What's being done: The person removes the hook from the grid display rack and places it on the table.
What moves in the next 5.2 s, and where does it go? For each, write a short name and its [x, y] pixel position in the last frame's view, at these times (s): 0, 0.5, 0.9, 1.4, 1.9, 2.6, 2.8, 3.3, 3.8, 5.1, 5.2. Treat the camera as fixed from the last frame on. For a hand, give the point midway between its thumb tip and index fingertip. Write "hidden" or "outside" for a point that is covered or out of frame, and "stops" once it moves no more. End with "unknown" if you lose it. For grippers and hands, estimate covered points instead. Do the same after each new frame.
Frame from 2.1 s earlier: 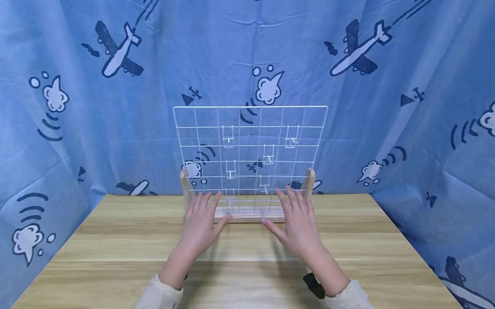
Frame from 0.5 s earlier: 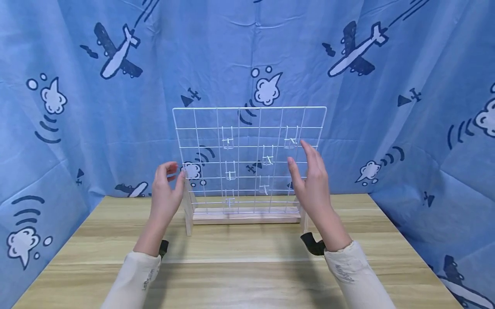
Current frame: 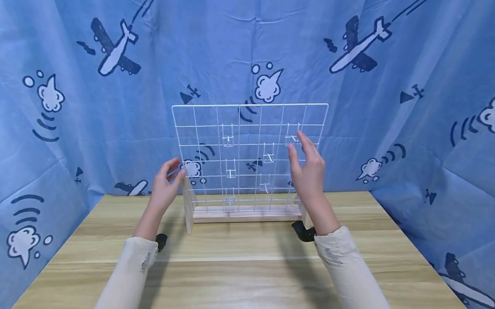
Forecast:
white wire hook: [292, 136] [292, 136] [293, 136] [294, 134] [296, 132] [301, 141] [301, 146] [300, 161] [294, 176] [277, 207] [277, 209]
right hand: [302, 139] [302, 137] [300, 138] [302, 136] [304, 134] [311, 144] [312, 150] [310, 166] [304, 183] [289, 213] [289, 214]

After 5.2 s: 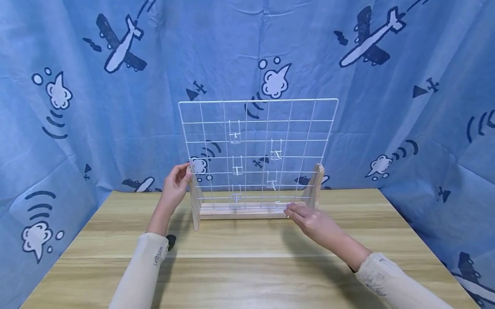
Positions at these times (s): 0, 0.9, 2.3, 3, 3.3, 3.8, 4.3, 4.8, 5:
white wire hook: [285, 208] [287, 223] [287, 227] stops
right hand: [296, 212] [300, 225] [299, 236] [296, 238] [294, 231] [293, 212] [290, 197] [284, 188] [282, 187]

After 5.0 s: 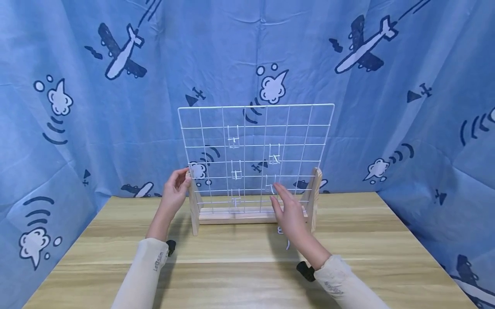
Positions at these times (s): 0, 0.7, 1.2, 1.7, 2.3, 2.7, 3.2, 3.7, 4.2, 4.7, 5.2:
white wire hook: [271, 185] [271, 186] [271, 186] [272, 183] [273, 184] [275, 187] [274, 190] [271, 195] [268, 202] [267, 205] [265, 208]
right hand: [280, 190] [279, 188] [279, 187] [280, 185] [282, 186] [284, 189] [284, 194] [281, 200] [280, 207] [278, 211] [275, 214]

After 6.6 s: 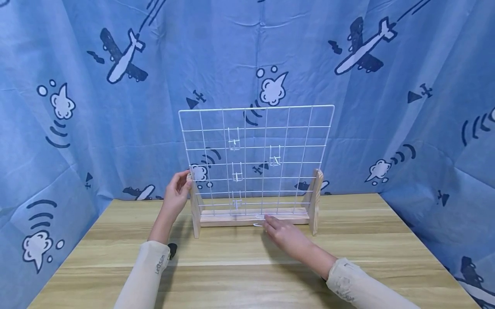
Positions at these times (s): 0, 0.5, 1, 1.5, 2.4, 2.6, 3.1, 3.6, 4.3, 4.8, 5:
white wire hook: [262, 222] [263, 225] [263, 229] [262, 230] [262, 235] stops
right hand: [274, 227] [275, 230] [277, 232] [274, 236] [271, 247] [271, 246] [271, 236] [276, 210] [288, 183] [289, 169] [286, 166]

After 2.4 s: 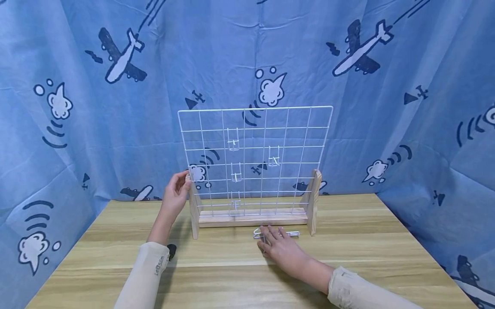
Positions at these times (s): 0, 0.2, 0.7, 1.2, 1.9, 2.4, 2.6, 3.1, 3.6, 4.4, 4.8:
right hand: [270, 247] [270, 247] [270, 236] [275, 210] [287, 183] [288, 169] [285, 166] [281, 163] [280, 160] stops

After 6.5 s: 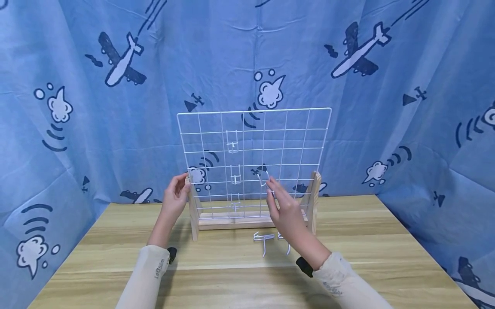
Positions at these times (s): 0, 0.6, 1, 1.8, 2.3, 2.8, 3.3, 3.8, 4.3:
white wire hook: [266, 183] [259, 196] [255, 202] [246, 213] [241, 220] [237, 225] [236, 232] [237, 236] [236, 238]
right hand: [275, 188] [269, 200] [266, 206] [258, 216] [250, 224] [248, 231] [249, 236] [250, 240] [245, 244]

